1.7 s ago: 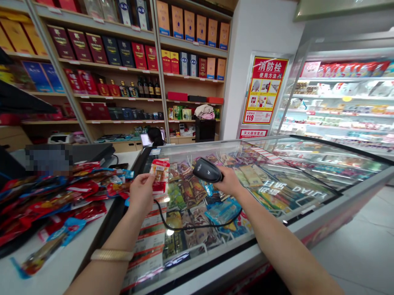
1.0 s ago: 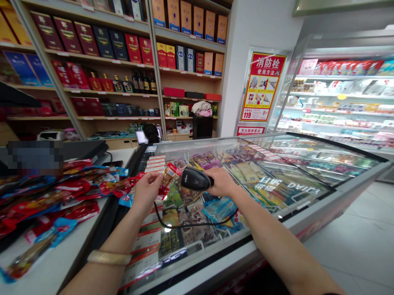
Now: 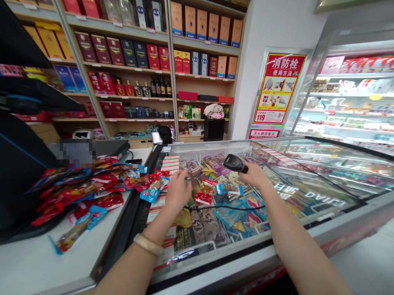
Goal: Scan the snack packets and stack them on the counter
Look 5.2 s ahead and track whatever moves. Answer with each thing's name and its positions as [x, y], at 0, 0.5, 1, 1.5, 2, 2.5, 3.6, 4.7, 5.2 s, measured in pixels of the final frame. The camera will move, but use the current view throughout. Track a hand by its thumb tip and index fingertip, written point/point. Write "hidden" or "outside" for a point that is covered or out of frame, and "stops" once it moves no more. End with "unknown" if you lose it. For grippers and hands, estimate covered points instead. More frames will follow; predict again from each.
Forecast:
black handheld barcode scanner: [235, 164] [224, 168] [219, 171] [209, 178] [206, 182] [205, 182] [233, 162] [217, 170] [208, 180]
blue snack packet: [154, 189] [164, 182] [162, 174] [175, 173] [184, 177] [189, 175] [208, 188] stops
red snack packet: [159, 176] [159, 176] [159, 176] [159, 176] [159, 176] [159, 176] [165, 174] [174, 169] [184, 173]
left hand: [188, 183]/[188, 170] [163, 186]/[159, 180] [163, 181]/[163, 174] [173, 171]/[174, 167] [187, 185]/[186, 177] [185, 186]/[187, 183] [173, 182]/[173, 180] [168, 170]/[168, 170] [179, 172]/[179, 171]
right hand: [239, 172]/[238, 168] [230, 177]/[228, 172] [224, 180]/[222, 176] [215, 187]/[211, 178] [212, 191]/[209, 183] [212, 192]/[210, 184] [236, 171]/[237, 165] [222, 179]/[220, 174] [215, 190]/[211, 181]

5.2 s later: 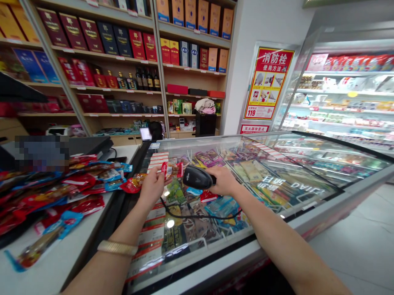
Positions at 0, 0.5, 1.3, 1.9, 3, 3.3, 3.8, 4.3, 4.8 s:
black handheld barcode scanner: [198, 177] [198, 177] [224, 155] [218, 159] [194, 181] [193, 181] [214, 159] [225, 153] [220, 156]
red snack packet: [172, 170] [173, 170] [201, 179] [201, 179] [201, 179] [201, 179] [201, 179] hidden hidden
red snack packet: [139, 180] [139, 180] [139, 180] [145, 175] [162, 171] [162, 172] [169, 168] [200, 181] [197, 182]
red snack packet: [130, 186] [130, 186] [130, 186] [130, 186] [130, 186] [130, 186] [130, 186] [130, 186] [141, 176]
left hand: [167, 170]/[167, 169] [167, 170]/[167, 169] [185, 184]/[192, 174] [148, 176]/[151, 173] [162, 169]/[169, 161] [162, 168]/[171, 161] [174, 174]/[176, 170] [195, 189]/[196, 178] [144, 182]/[144, 179]
right hand: [205, 187]/[201, 178] [206, 186]/[202, 178] [227, 165]/[228, 160] [221, 169]/[221, 163] [199, 190]/[198, 183] [198, 191]/[198, 184] [218, 170]/[216, 164] [227, 164]/[228, 160] [223, 166]/[224, 162]

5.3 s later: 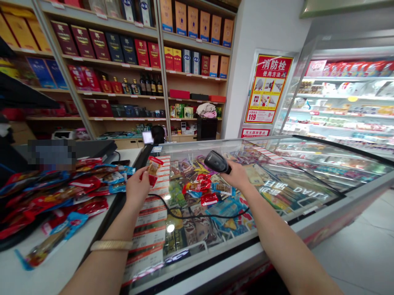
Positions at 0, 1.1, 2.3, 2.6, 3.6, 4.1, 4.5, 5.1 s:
black handheld barcode scanner: [217, 162] [202, 179] [233, 160] [229, 161] [220, 162] [204, 175] [197, 185] [206, 172]
red snack packet: [153, 170] [168, 173] [202, 183] stops
long blue snack packet: [53, 241] [53, 241] [53, 241] [53, 241] [105, 185] [163, 174] stops
left hand: [148, 173]/[151, 168] [168, 173]/[161, 171] [195, 188]/[202, 180] [165, 177]/[167, 167] [99, 184]/[103, 187] [164, 172]/[165, 172] [166, 175]/[167, 176] [166, 176]/[168, 175]
right hand: [219, 173]/[219, 167] [208, 188]/[205, 182] [234, 168]/[237, 164] [231, 169]/[233, 165] [223, 171]/[224, 168] [210, 183]/[207, 178] [203, 193]/[200, 185] [211, 181]/[209, 174]

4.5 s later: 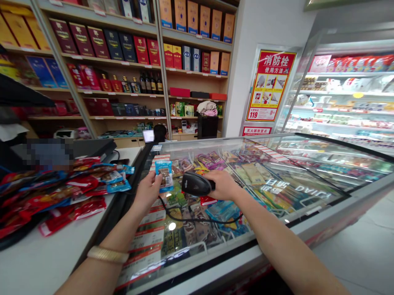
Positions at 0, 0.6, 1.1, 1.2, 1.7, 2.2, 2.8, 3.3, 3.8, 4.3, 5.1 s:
black handheld barcode scanner: [197, 184] [206, 171] [238, 154] [236, 156] [227, 157] [224, 159] [221, 160] [219, 160] [208, 170] [192, 188] [227, 153]
long blue snack packet: [163, 175] [165, 174] [194, 175] [197, 175] [188, 180] stops
blue snack packet: hidden hidden hidden hidden hidden hidden hidden [120, 171] [136, 187] [149, 189] [171, 175]
left hand: [165, 174]/[166, 175] [164, 176]/[167, 174] [195, 179]/[200, 170] [193, 177]/[197, 168] [139, 183]/[133, 182] [136, 185]/[130, 173] [117, 178]/[117, 178] [110, 171]/[114, 170] [144, 172]/[142, 165] [158, 174]/[164, 165] [165, 174]/[162, 172]
right hand: [202, 192]/[200, 184] [211, 181]/[209, 174] [237, 162]/[242, 161] [236, 163]/[240, 161] [229, 166]/[232, 163] [226, 168]/[228, 163] [223, 169]/[225, 165] [222, 170]/[224, 165] [211, 180]/[210, 175] [197, 197]/[198, 193] [227, 164]/[228, 160]

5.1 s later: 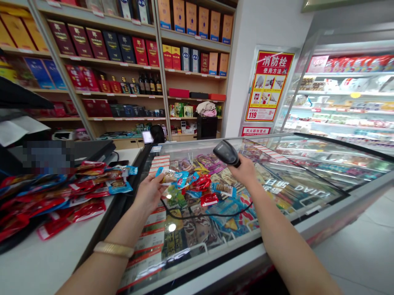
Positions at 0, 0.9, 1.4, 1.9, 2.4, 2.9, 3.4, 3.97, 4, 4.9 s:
black handheld barcode scanner: [227, 153] [232, 157] [229, 158] [226, 159] [217, 162] [195, 182] [195, 183] [226, 154] [228, 153] [225, 158]
blue snack packet: [171, 176] [180, 173] stops
clear packet of brown snack: hidden hidden [111, 176] [129, 161] [149, 168] [164, 172] [166, 174] [188, 177] [191, 178] [196, 201]
left hand: [166, 175]/[163, 173] [166, 178]/[167, 179] [134, 182]/[131, 175] [138, 168]/[133, 156] [166, 174]/[150, 156] [170, 182]/[166, 160] [171, 184]/[169, 161] [191, 184]/[185, 163] [195, 186]/[188, 164] [150, 179]/[144, 171]
right hand: [227, 165]/[228, 160] [233, 165]/[235, 161] [230, 167]/[233, 163] [229, 167]/[231, 162] [220, 172]/[219, 166] [203, 190]/[198, 181] [202, 191]/[199, 184] [226, 165]/[227, 161] [228, 164]/[228, 160] [228, 167]/[229, 163]

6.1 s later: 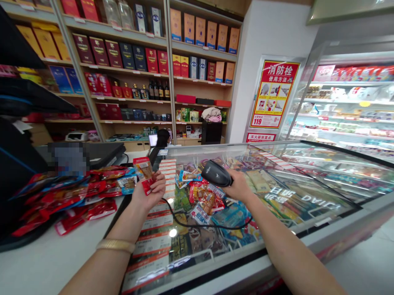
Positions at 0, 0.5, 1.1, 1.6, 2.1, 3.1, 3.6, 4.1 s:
black handheld barcode scanner: [216, 174] [204, 189] [204, 188] [229, 162] [236, 162] [228, 166] [225, 167] [223, 169]
red snack packet: [145, 175] [160, 179] [174, 186] [188, 178] [203, 182] stops
blue snack packet: [127, 184] [127, 184] [127, 184] [127, 184] [127, 184] [136, 181] [153, 185] [162, 183]
left hand: [159, 178]/[155, 175] [172, 178]/[167, 182] [185, 185]/[178, 188] [187, 177]/[184, 177] [203, 193]/[203, 180] [145, 189]/[145, 185] [156, 190]/[147, 179] [161, 186]/[158, 182]
right hand: [218, 184]/[218, 179] [208, 198]/[205, 189] [208, 199]/[206, 191] [228, 173]/[230, 170] [237, 171]/[239, 167] [231, 176]/[231, 171] [228, 177]/[229, 172] [225, 179]/[225, 174]

